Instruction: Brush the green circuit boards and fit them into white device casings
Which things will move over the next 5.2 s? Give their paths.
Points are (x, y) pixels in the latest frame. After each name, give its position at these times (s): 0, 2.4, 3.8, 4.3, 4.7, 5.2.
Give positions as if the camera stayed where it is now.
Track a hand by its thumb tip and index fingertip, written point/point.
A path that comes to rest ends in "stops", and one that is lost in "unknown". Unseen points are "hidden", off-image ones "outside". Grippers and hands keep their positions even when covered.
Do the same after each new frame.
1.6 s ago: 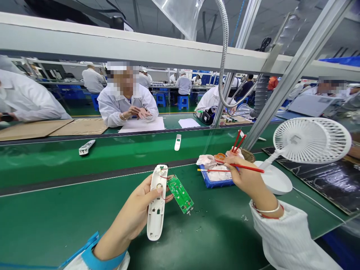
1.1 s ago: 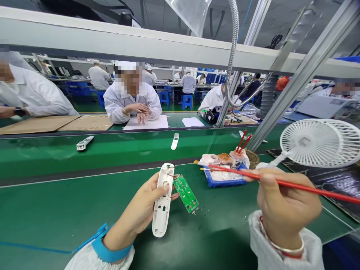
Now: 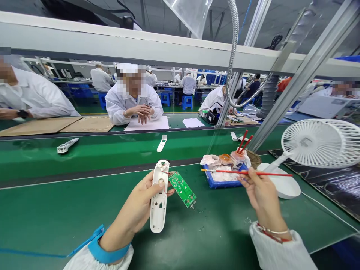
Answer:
red-handled brush: (247, 173) (271, 184) (277, 205) (281, 221) (249, 189) (237, 177)
white casing with green circuit board: hidden (216, 130) (167, 203) (164, 210) (165, 209) (168, 200)
left hand: (166, 181)/(168, 171) (217, 122)/(216, 122) (175, 180)/(163, 156) (172, 188)/(160, 158) (171, 186)/(161, 159) (174, 183)/(166, 161)
right hand: (249, 169)/(250, 172) (268, 178)/(263, 186) (258, 203)/(276, 200) (274, 215)/(297, 221) unknown

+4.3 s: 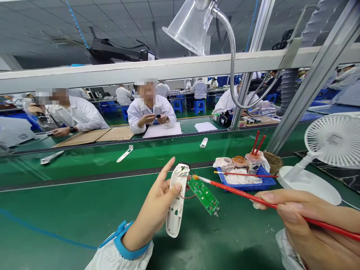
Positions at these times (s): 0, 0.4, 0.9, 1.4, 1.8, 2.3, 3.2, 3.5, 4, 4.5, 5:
red-handled brush: (273, 206) (258, 187) (250, 178) (244, 178) stops
white casing with green circuit board: (177, 200) (177, 200) (180, 194) (190, 194) (196, 188) (194, 187) (200, 190) (200, 195) (202, 195) (199, 196) (201, 198)
left hand: (182, 182)/(172, 159) (182, 181)/(173, 159) (184, 179)/(178, 162) (193, 184)/(188, 166) (190, 190)/(198, 174) (184, 191)/(204, 183) (195, 192)/(210, 180) (196, 196)/(208, 180) (200, 194)/(214, 186) (204, 193)/(208, 176) (200, 185)/(192, 169)

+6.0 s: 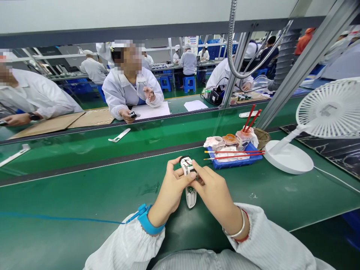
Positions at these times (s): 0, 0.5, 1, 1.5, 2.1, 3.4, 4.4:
red-handled brush: (234, 156) (234, 156) (234, 156) (234, 156) (234, 156) (234, 156) (240, 151)
white casing with green circuit board: (190, 181) (191, 183) (190, 182) (191, 183) (193, 187) (190, 183) (165, 134)
left hand: (194, 171)/(183, 160) (190, 166)/(185, 156) (188, 169)/(183, 154) (189, 167)/(185, 158) (188, 167)/(185, 159) (192, 166)/(181, 161) (178, 116)/(176, 114)
right hand: (191, 177)/(191, 162) (191, 178)/(191, 158) (191, 182)/(190, 160) (191, 181)/(191, 161) (189, 179)/(190, 161) (188, 180)/(185, 182) (238, 149)/(237, 154)

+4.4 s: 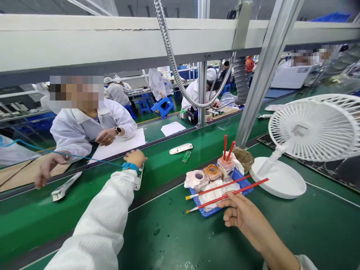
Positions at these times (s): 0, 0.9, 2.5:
red-handled brush: (228, 196) (256, 209) hidden
white casing with green circuit board: (138, 176) outside outside
white casing with green circuit board: (181, 149) (143, 196) hidden
left hand: (152, 150)/(150, 147) (151, 178)/(150, 176) outside
right hand: (225, 190)/(226, 196) (238, 200)/(236, 200) (267, 261)/(263, 257)

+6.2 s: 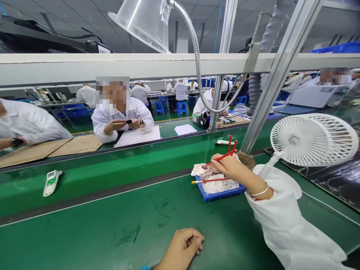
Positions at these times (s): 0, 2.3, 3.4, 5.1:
red-handled brush: (220, 157) (243, 187) hidden (240, 206)
white casing with green circuit board: (224, 142) (183, 148) (117, 239) (105, 241)
left hand: (205, 236)/(205, 244) (186, 145)/(184, 144) (146, 199)/(154, 186) (147, 198)/(153, 193)
right hand: (213, 160)/(216, 168) (244, 187)/(238, 184) unknown

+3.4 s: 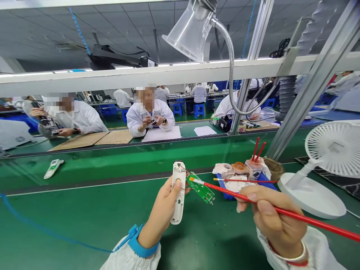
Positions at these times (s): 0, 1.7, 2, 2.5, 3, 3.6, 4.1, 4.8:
red-handled brush: hidden (271, 194) (278, 187) (258, 188) (252, 191) (254, 188) (243, 154) (251, 166)
white casing with green circuit board: (178, 193) (175, 189) (170, 178) (174, 157) (177, 146) (177, 146) hidden hidden
left hand: (182, 180)/(185, 173) (182, 179)/(184, 178) (172, 170)/(172, 171) unknown

